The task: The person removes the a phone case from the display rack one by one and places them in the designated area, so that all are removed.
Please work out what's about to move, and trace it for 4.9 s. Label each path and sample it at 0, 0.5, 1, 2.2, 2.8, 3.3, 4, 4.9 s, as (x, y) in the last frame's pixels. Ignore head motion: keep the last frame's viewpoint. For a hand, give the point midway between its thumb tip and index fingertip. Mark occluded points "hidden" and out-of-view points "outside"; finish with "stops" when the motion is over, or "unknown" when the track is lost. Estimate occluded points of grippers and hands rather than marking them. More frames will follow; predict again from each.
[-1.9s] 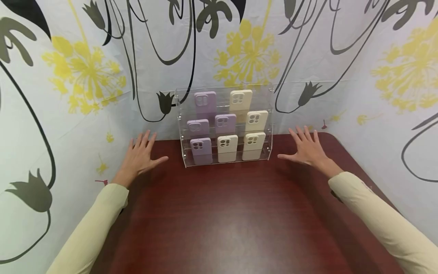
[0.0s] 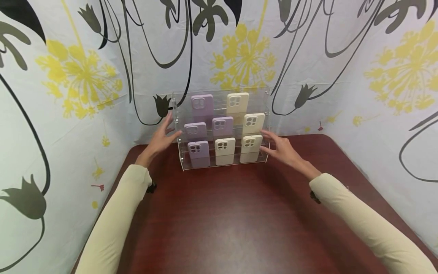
cream phone case: (250, 148) (250, 148) (248, 149) (250, 137) (246, 140) (230, 148) (207, 163) (179, 180)
right hand: (265, 140) (264, 139) (260, 138) (263, 125) (260, 125) (243, 133) (219, 146) (190, 162)

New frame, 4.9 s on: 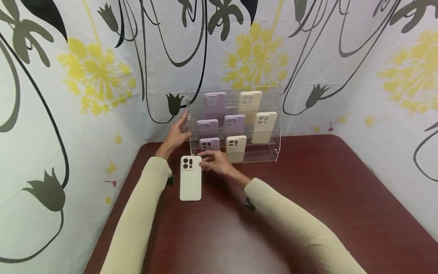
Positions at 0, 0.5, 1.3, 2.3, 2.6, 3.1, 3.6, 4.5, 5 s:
cream phone case: (191, 178) (184, 184) (182, 190) stops
right hand: (202, 160) (197, 166) (195, 173) (196, 173) (199, 172) (209, 171) (220, 169) (237, 163) (245, 160)

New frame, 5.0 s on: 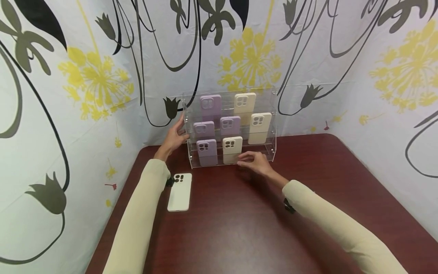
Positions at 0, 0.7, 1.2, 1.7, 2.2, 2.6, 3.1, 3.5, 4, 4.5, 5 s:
cream phone case: (232, 150) (232, 150) (232, 150) (232, 150) (232, 147) (232, 144) (232, 141) (230, 140) (227, 146) (220, 155) (209, 163)
right hand: (242, 160) (247, 148) (245, 141) (243, 141) (244, 137) (245, 134) (245, 132) (243, 130) (239, 133) (230, 140) (220, 147)

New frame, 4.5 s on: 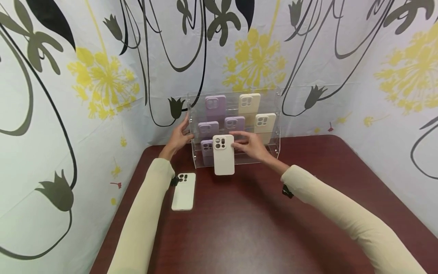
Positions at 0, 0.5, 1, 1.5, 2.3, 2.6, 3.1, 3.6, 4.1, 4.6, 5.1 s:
cream phone case: (224, 155) (213, 163) (209, 170) (206, 179) (204, 188) stops
right hand: (234, 140) (224, 147) (218, 155) (216, 162) (214, 172) (214, 173) (215, 173) (214, 174) (214, 174) (215, 174) (217, 172)

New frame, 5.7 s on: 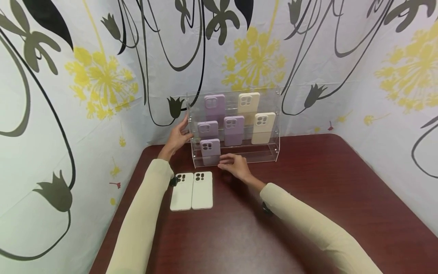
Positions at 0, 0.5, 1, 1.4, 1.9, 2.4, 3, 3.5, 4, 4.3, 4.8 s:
purple phone case: (211, 152) (211, 152) (211, 152) (210, 152) (211, 152) (211, 149) (215, 143) (215, 142) (217, 147) (218, 154) (221, 163)
right hand: (223, 162) (226, 151) (224, 145) (222, 143) (221, 143) (222, 140) (227, 134) (227, 132) (229, 136) (230, 139) (232, 147)

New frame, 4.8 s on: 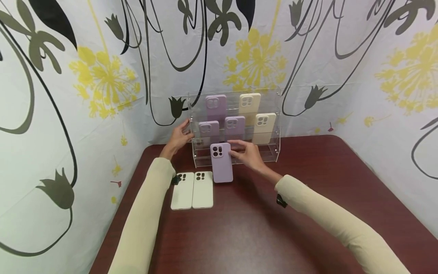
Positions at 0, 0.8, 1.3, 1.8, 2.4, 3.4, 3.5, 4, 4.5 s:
purple phone case: (222, 163) (223, 176) (223, 183) (223, 187) stops
right hand: (232, 147) (234, 159) (233, 167) (232, 171) (233, 172) (236, 171) (237, 170) (247, 159) (257, 152)

